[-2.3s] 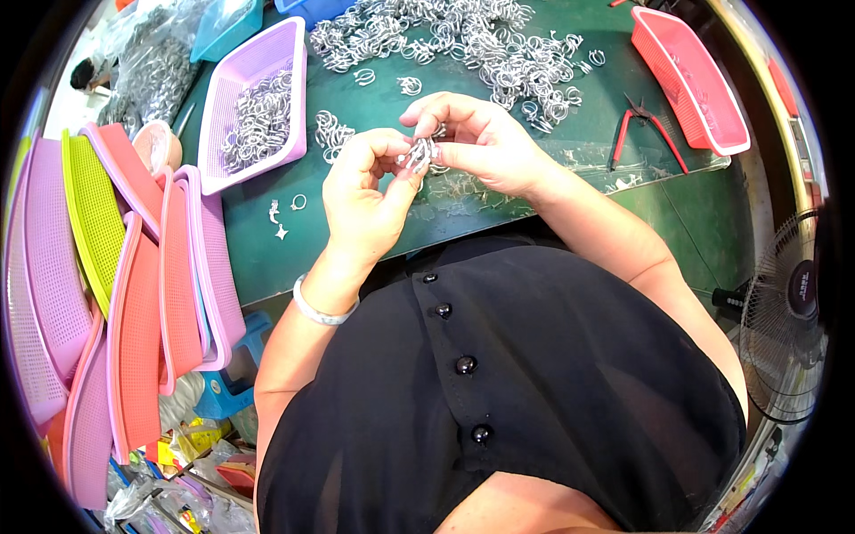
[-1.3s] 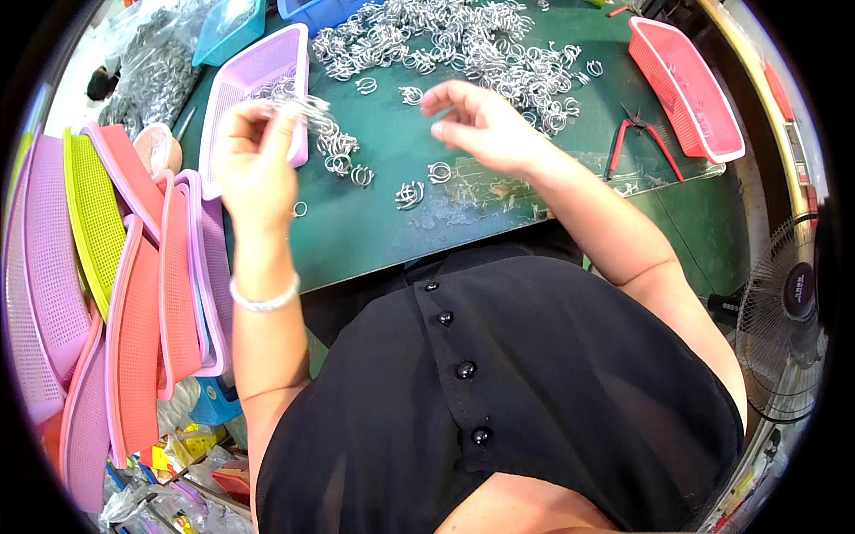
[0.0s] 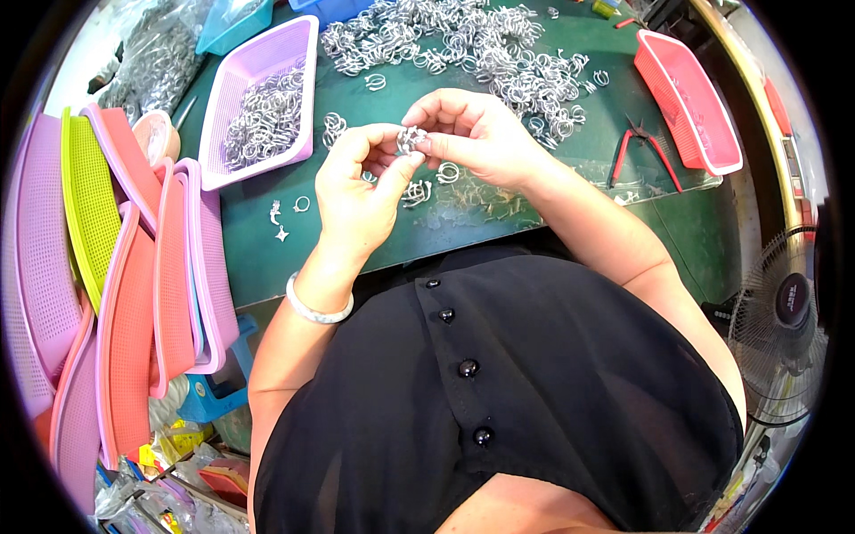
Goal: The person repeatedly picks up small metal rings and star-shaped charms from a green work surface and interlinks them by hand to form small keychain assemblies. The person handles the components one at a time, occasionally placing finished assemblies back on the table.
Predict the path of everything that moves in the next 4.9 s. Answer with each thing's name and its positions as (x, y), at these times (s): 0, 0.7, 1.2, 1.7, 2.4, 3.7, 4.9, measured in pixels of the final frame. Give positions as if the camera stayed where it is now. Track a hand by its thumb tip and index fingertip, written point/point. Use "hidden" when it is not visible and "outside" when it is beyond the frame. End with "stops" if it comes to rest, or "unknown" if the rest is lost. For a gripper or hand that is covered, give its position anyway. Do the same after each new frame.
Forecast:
left hand: (415, 157)/(401, 136) (415, 162)/(408, 133) (418, 165)/(409, 141) (419, 164)/(413, 148) (418, 156)/(402, 154) (429, 194)/(411, 162) (419, 199)/(414, 190)
right hand: (419, 140)/(407, 129) (431, 151)/(415, 134) (428, 150)/(415, 136) (426, 151)/(412, 140) (434, 146)/(416, 135) (453, 169)/(439, 148) (433, 193)/(415, 173)

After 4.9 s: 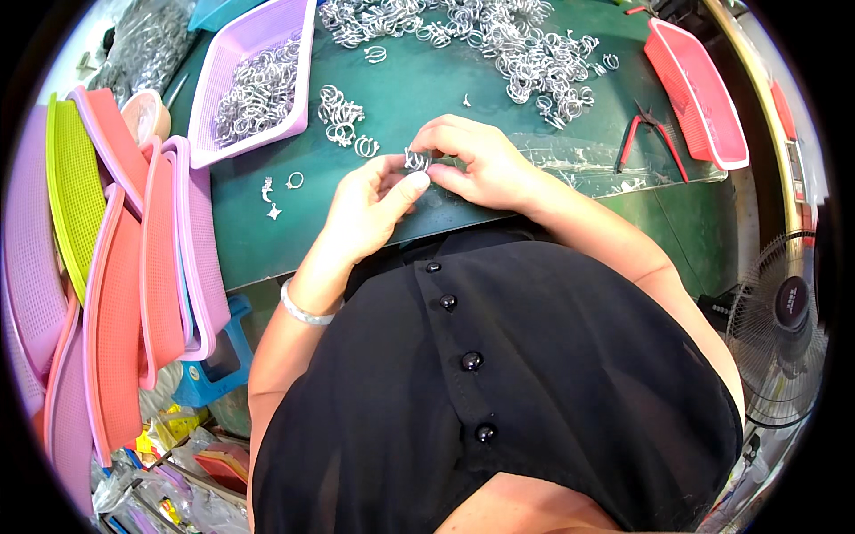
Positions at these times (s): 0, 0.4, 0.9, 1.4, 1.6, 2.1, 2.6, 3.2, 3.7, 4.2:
interlinked silver rings: (417, 162) (420, 158) (423, 160) (425, 152) (425, 153) (424, 154) (424, 145) (428, 142) (421, 141) (418, 137)
left hand: (420, 175)/(415, 167) (423, 167)/(423, 158) (428, 177)/(424, 148) (418, 167)/(395, 105) (420, 166)/(393, 103) (420, 167)/(385, 104) (409, 155)/(387, 112) (413, 154)/(392, 112) (407, 151)/(393, 112) (402, 143)/(402, 123)
right hand: (435, 170)/(417, 148) (441, 159)/(420, 120) (445, 165)/(427, 127) (440, 167)/(429, 138) (440, 168)/(430, 145) (439, 163)/(430, 148) (438, 152)/(431, 138) (443, 154)/(433, 127) (441, 140)/(429, 127) (431, 158)/(421, 135)

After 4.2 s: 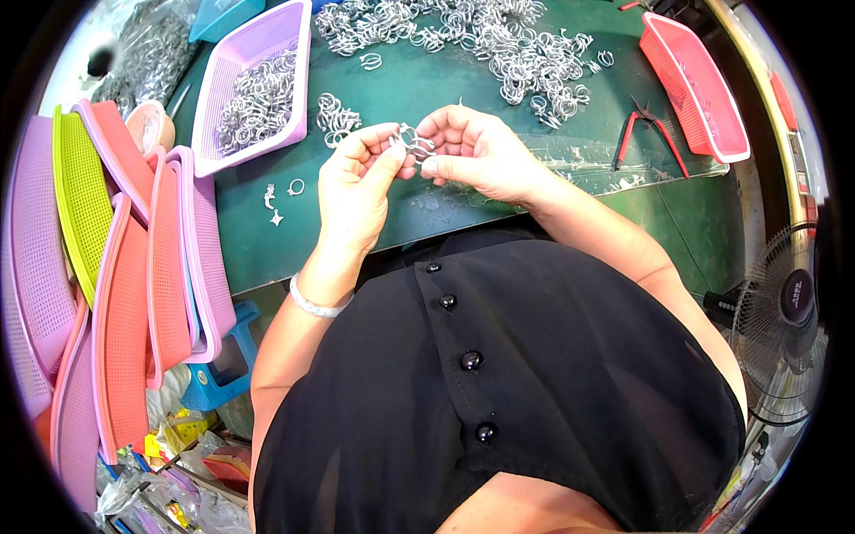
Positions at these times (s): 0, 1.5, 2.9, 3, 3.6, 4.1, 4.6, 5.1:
left hand: (398, 147)/(397, 128) (398, 153)/(389, 147) (407, 161)/(400, 156) (408, 162)/(401, 158) (406, 159)/(416, 154) (409, 157)/(416, 155) (404, 153)/(413, 155) (411, 155)/(412, 148)

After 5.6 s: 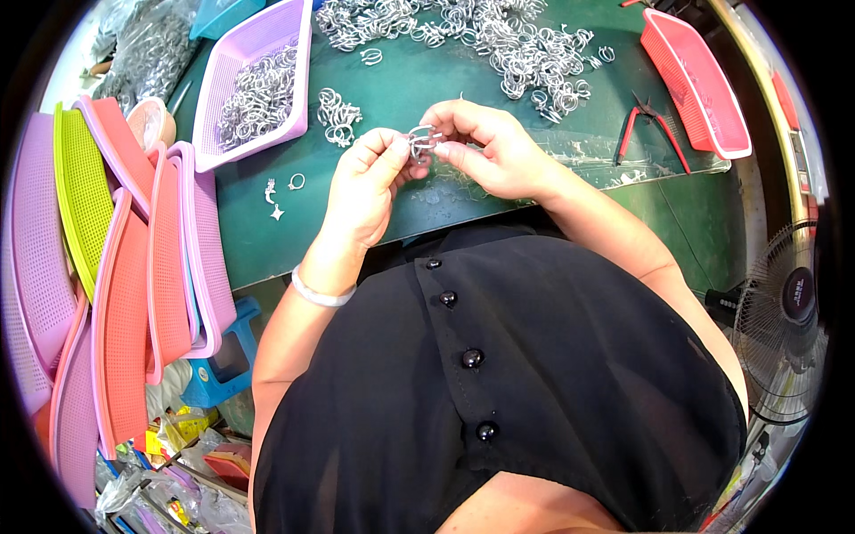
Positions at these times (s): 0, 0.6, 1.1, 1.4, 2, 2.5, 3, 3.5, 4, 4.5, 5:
interlinked silver rings: (422, 142) (421, 146) (395, 145) (398, 141) (439, 129) (440, 145) (446, 129) (417, 119) (384, 99) hidden hidden
small cluster of silver rings: hidden hidden hidden hidden hidden hidden hidden (543, 100) (549, 111) (542, 119) (495, 135)
left hand: (401, 140)/(412, 144) (398, 140)/(418, 141) (382, 134)/(399, 132) (383, 130)/(403, 130) (427, 123)/(439, 132) (440, 156)/(425, 133) (443, 149)/(441, 120) (421, 132)/(424, 105) (384, 111)/(382, 88) (347, 101)/(332, 70) (492, 150)/(491, 122)
right hand: (442, 146)/(424, 129) (440, 150)/(424, 137) (449, 150)/(430, 134) (460, 148)/(445, 131) (454, 144)/(446, 124) (696, 43)/(704, 40) (629, 68)/(633, 50) (536, 109)/(530, 77) (551, 133)/(549, 96) (555, 135)/(554, 107) (507, 140)/(511, 137)

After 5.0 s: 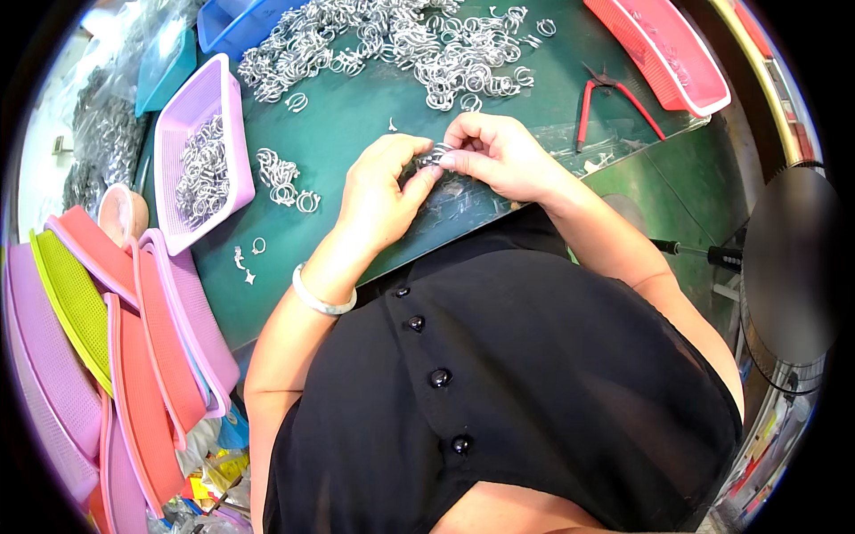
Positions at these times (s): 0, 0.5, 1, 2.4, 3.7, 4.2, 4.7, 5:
small cluster of silver rings: (433, 156) (412, 150) (399, 151) (408, 156) (392, 142) (387, 141) (383, 134) (379, 144)
left hand: (433, 173)/(425, 144) (393, 152)/(404, 149) (373, 145)/(398, 148) (418, 177)/(400, 138) (395, 162)/(383, 146) (389, 155)/(384, 144) (374, 155)/(372, 145) (372, 164)/(366, 164)
right hand: (447, 158)/(451, 153) (426, 134)/(421, 142) (420, 143)/(408, 132) (425, 147)/(419, 142) (405, 138)/(412, 139) (400, 141)/(403, 140) stops

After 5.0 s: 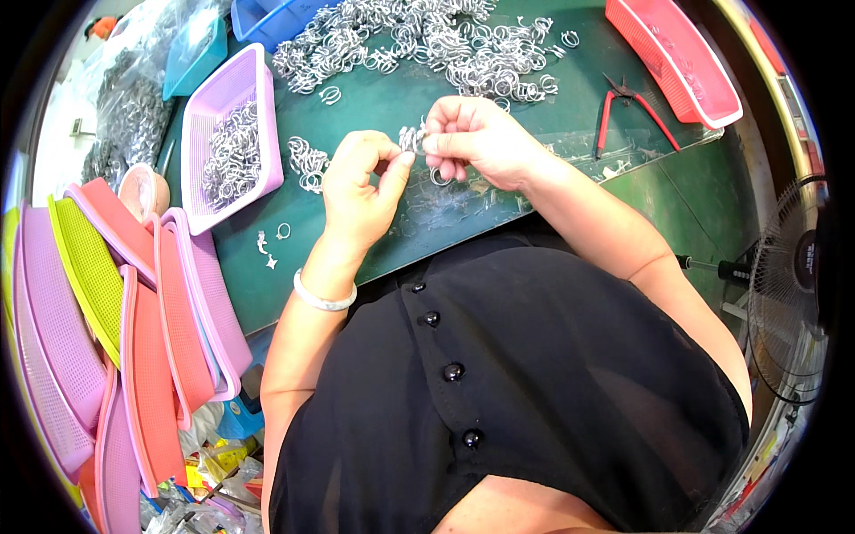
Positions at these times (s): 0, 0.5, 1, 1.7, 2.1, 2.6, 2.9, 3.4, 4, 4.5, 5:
small cluster of silver rings: (412, 139) (403, 134) (396, 134) (394, 130) (400, 131) (400, 140) (402, 144) (402, 151) (405, 151) (409, 158) (408, 158)
left hand: (403, 157)/(398, 157) (396, 152)/(387, 152) (388, 148)/(379, 154) (387, 147)/(380, 151) (391, 148)/(383, 147) (396, 164)/(384, 157) (389, 158)/(383, 156) (386, 164)/(380, 162) (388, 173)/(384, 163) (398, 169)/(390, 172) (395, 170)/(388, 172)
right hand: (428, 135)/(432, 134) (417, 137)/(423, 138) (413, 134)/(414, 133) (421, 133)/(422, 128) (415, 131)/(420, 136) (415, 134)/(418, 136) (425, 141)/(427, 135) (422, 147)/(425, 143) (433, 157)/(423, 147) (432, 152)/(432, 147) (433, 155)/(431, 146)

